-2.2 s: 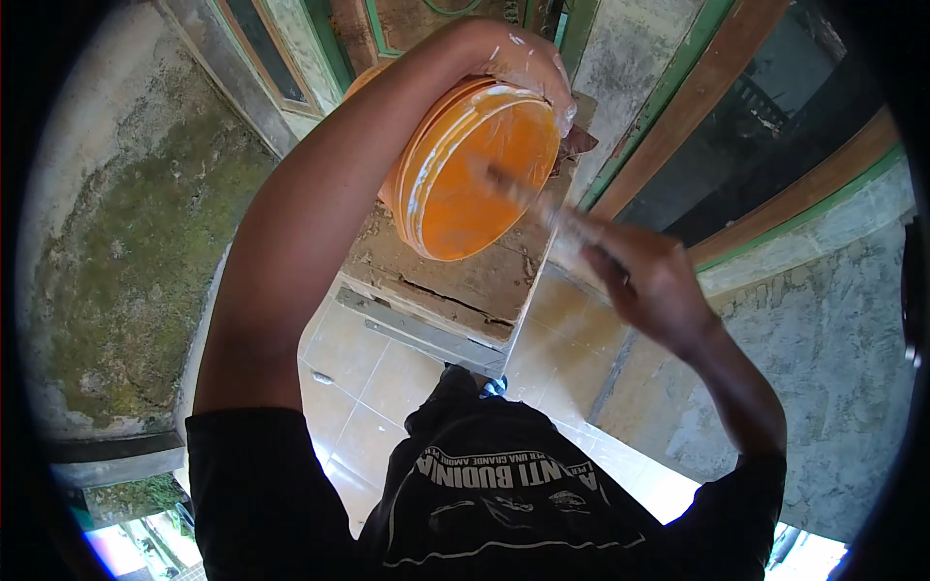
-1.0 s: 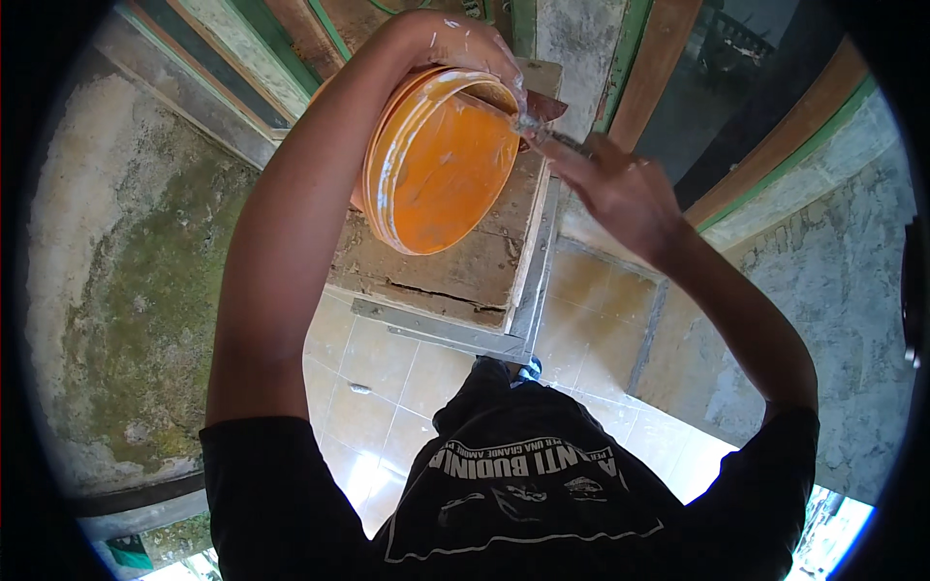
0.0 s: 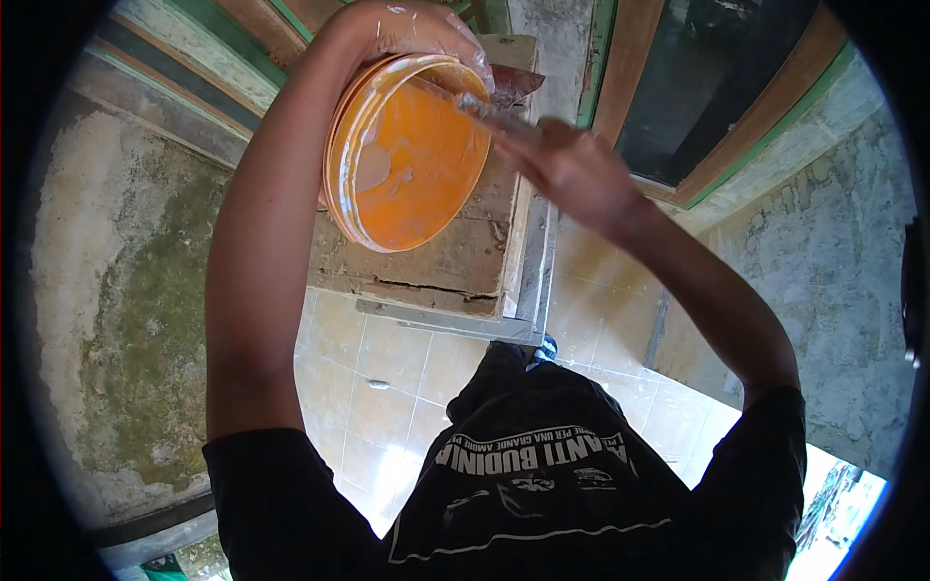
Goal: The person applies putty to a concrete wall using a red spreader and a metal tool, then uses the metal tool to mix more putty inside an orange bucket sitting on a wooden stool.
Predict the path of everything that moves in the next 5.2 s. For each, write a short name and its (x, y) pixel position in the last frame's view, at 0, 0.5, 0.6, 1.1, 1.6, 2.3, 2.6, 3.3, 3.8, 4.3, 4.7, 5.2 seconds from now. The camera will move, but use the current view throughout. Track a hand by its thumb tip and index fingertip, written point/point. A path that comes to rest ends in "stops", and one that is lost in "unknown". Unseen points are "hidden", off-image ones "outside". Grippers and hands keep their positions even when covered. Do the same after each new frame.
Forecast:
orange plastic bucket: (403, 148) (401, 155) (396, 158) (391, 164) (386, 177) (383, 187) (387, 177) (358, 217) (334, 227) (351, 206) (342, 215) (305, 186)
metal putty knife: (468, 105) (446, 187) (475, 142) (456, 234) (477, 208) (518, 187) (508, 218) (478, 218) (433, 238) (469, 212) (437, 245) (435, 185)
left hand: (471, 71)/(468, 83) (474, 69)/(475, 83) (466, 72)/(465, 85) (460, 73)/(459, 79) (454, 79)/(455, 83) (469, 109)/(448, 111) (479, 96)/(454, 112) (428, 144)/(451, 123) (390, 150)/(420, 127) (430, 127)/(447, 117) (408, 132)/(430, 119) (229, 161)/(230, 126)
right hand: (502, 173)/(466, 132) (495, 217)/(467, 178) (500, 204)/(482, 161) (505, 256)/(485, 210) (512, 233)/(511, 209) (560, 215)/(528, 175) (577, 252)/(555, 206) (507, 276)/(502, 227) (481, 286)/(470, 236) (525, 255)/(505, 218) (481, 287)/(466, 243) (464, 251)/(466, 193)

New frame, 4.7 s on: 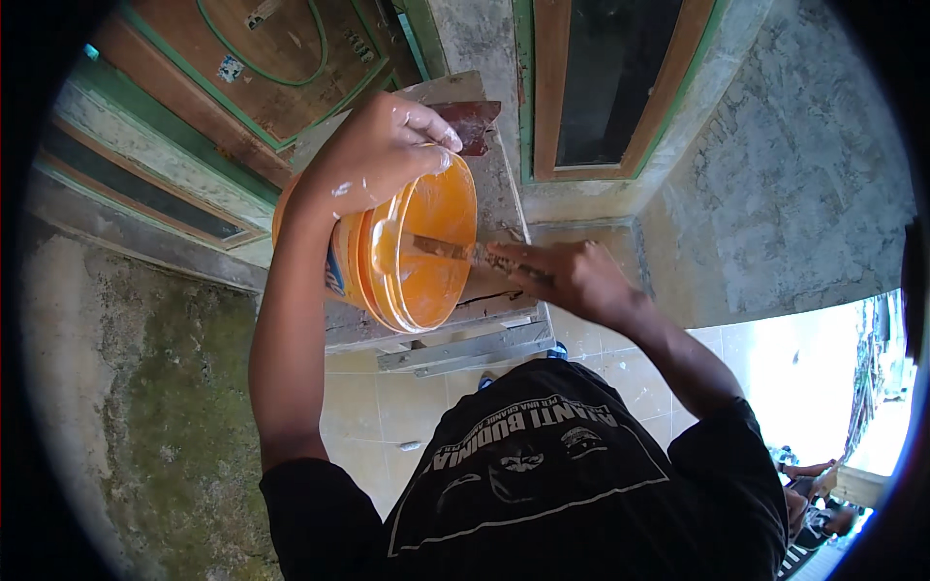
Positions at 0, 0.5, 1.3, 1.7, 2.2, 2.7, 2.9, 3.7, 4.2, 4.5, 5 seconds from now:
orange plastic bucket: (392, 244) (368, 215) (372, 234) (366, 200) (382, 181) (353, 191) (348, 215) (370, 219) stops
metal putty knife: (475, 254) (472, 197) (462, 227) (460, 229) (457, 232) (427, 244) (396, 282) (489, 178) (474, 194) (457, 136) (434, 231)
left hand: (441, 157)/(450, 146) (284, 203)/(280, 168) (375, 125)/(375, 122) (470, 268)/(347, 211) (335, 160)/(329, 120) (281, 205)/(287, 120) (285, 187)/(305, 118) (408, 101)/(406, 127) (400, 83)/(420, 119) (406, 86)/(417, 115) (389, 107)/(396, 136)
right hand: (522, 278)/(501, 243) (509, 244)/(501, 196) (495, 257)/(487, 221) (489, 262)/(485, 230) (492, 264)/(487, 231) (468, 275)/(459, 238) (442, 308)/(428, 269) (531, 225)/(508, 197) (528, 210)/(514, 186) (532, 159)/(477, 148) (481, 243)/(452, 201)

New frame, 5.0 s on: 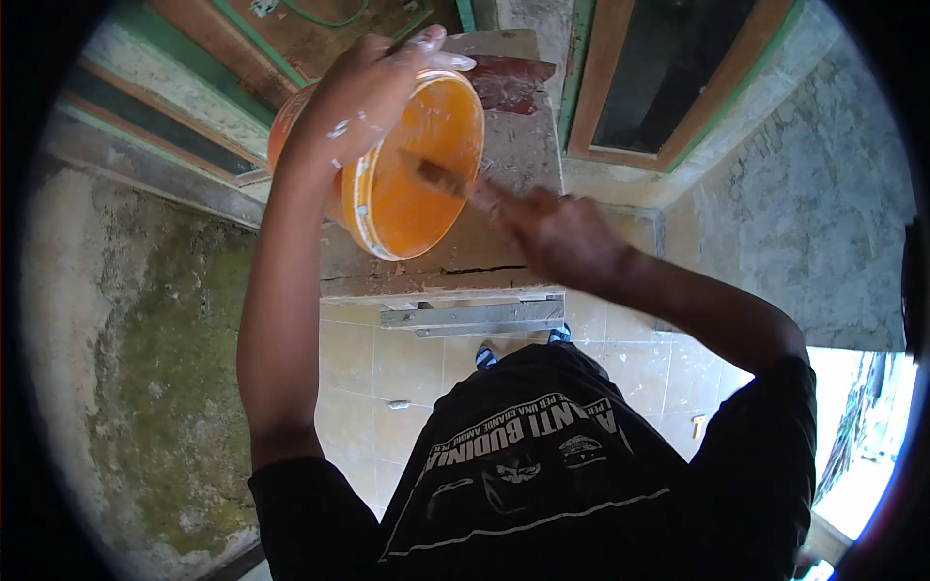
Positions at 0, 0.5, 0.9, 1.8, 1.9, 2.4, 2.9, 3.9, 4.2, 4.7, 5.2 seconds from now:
orange plastic bucket: (398, 163) (399, 166) (399, 167) (397, 167) (395, 167) (400, 169) (394, 166) (351, 173) (405, 185) (396, 185) (372, 195)
metal putty knife: (465, 187) (427, 135) (422, 111) (400, 158) (417, 122) (436, 129) (434, 177) (406, 145) (449, 132) (439, 194) (442, 127)
left hand: (438, 43)/(439, 78) (405, 43)/(412, 71) (408, 40)/(421, 69) (403, 48)/(410, 72) (405, 53)/(409, 73) (432, 48)/(423, 79) (439, 59)/(433, 85) (234, 193)/(230, 162) (313, 235)/(299, 196) (328, 264)/(316, 206) (323, 282)/(297, 217)
right hand: (515, 208)/(490, 158) (484, 186)/(454, 139) (480, 154)/(433, 110) (456, 203)/(427, 146) (468, 191)/(435, 132) (514, 189)/(458, 134) (517, 212)/(463, 166) (468, 192)/(434, 142) (529, 195)/(480, 143) (537, 211)/(475, 163) (544, 190)/(487, 138)

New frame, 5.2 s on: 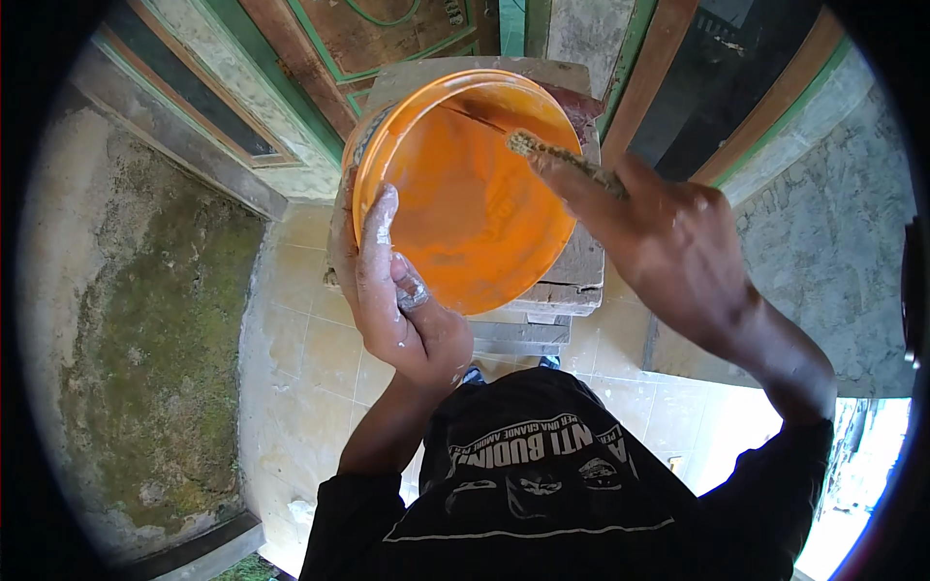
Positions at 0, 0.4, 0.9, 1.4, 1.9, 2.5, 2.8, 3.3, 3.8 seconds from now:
orange plastic bucket: (462, 189) (463, 199) (461, 195) (424, 198) (385, 168) (427, 197) (416, 201) (406, 211) (419, 208)
metal putty knife: (523, 142) (506, 209) (490, 132) (455, 131) (449, 156) (500, 152) (484, 132) (410, 151) (432, 162)
left hand: (395, 264)/(376, 194) (389, 279)/(373, 215) (395, 280)/(373, 218) (348, 285)/(307, 231) (310, 154)/(315, 93) (377, 132)/(410, 83) (364, 138)/(396, 89) (315, 180)/(346, 122) (314, 181)/(338, 123)
right hand: (602, 216)/(565, 161) (586, 234)/(547, 188) (567, 189)/(522, 145) (530, 181)/(497, 125) (533, 176)/(481, 134) (580, 184)/(552, 149) (577, 187)/(554, 147) (488, 208)/(466, 164) (512, 223)/(468, 171)

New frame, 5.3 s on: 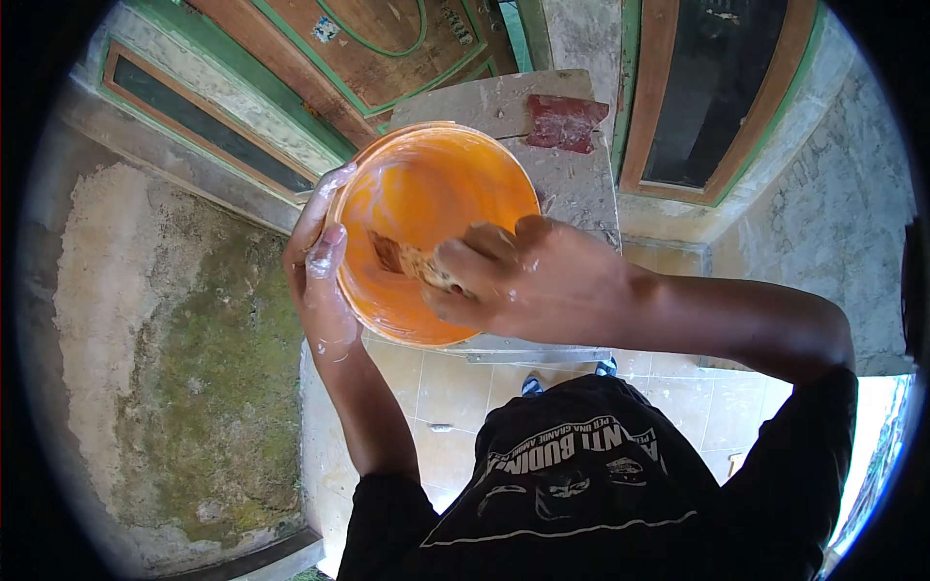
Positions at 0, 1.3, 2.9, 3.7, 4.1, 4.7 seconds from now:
orange plastic bucket: (433, 229) (439, 250) (403, 258) (409, 208) (397, 219) (397, 216)
metal putty knife: (414, 261) (471, 242) (509, 249) (471, 204) (452, 169) (439, 161)
left hand: (334, 220)/(351, 168) (392, 256)/(378, 198) (349, 287)/(328, 243) (323, 225)/(318, 204) (317, 231)/(318, 209) (513, 378)/(512, 362)
right hand: (491, 290)/(462, 274) (537, 254)/(504, 232) (604, 228)/(593, 238) (565, 249)/(538, 230) (516, 176)/(488, 208) (488, 195)/(484, 159)

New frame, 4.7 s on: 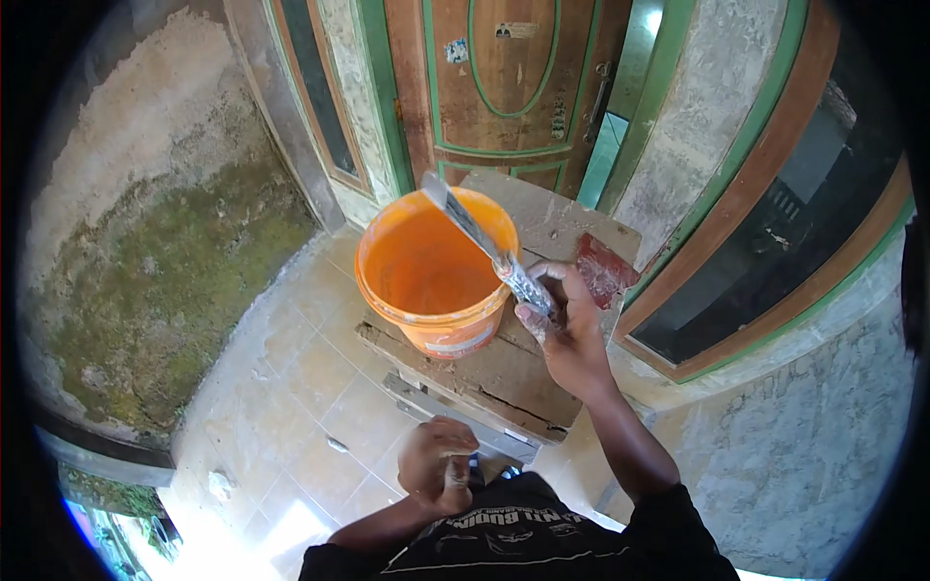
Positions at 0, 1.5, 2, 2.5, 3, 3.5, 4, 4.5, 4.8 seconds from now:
metal putty knife: (497, 259) (671, 262) (695, 287) (698, 307) (696, 322) (695, 332) (719, 340) (705, 346) (699, 347)
red plastic spreader: (606, 270) (606, 270) (610, 270) (599, 226) (624, 307) (676, 365) (697, 377) (673, 386) (663, 378)
left hand: (459, 455)/(464, 443) (590, 298)/(567, 251) (613, 295)/(587, 229) (595, 245)/(583, 225) (583, 329)/(583, 303) (655, 394)/(655, 375) (697, 413)/(647, 355) (664, 406)/(619, 364) (643, 412)/(607, 350)
right hand: (517, 309)/(530, 279) (697, 279)/(670, 291) (720, 306)/(692, 316) (722, 325)/(700, 333) (721, 345)/(695, 352) (687, 385)/(687, 347) (682, 401)/(700, 345) (674, 399)/(686, 348) (676, 394)/(687, 347)

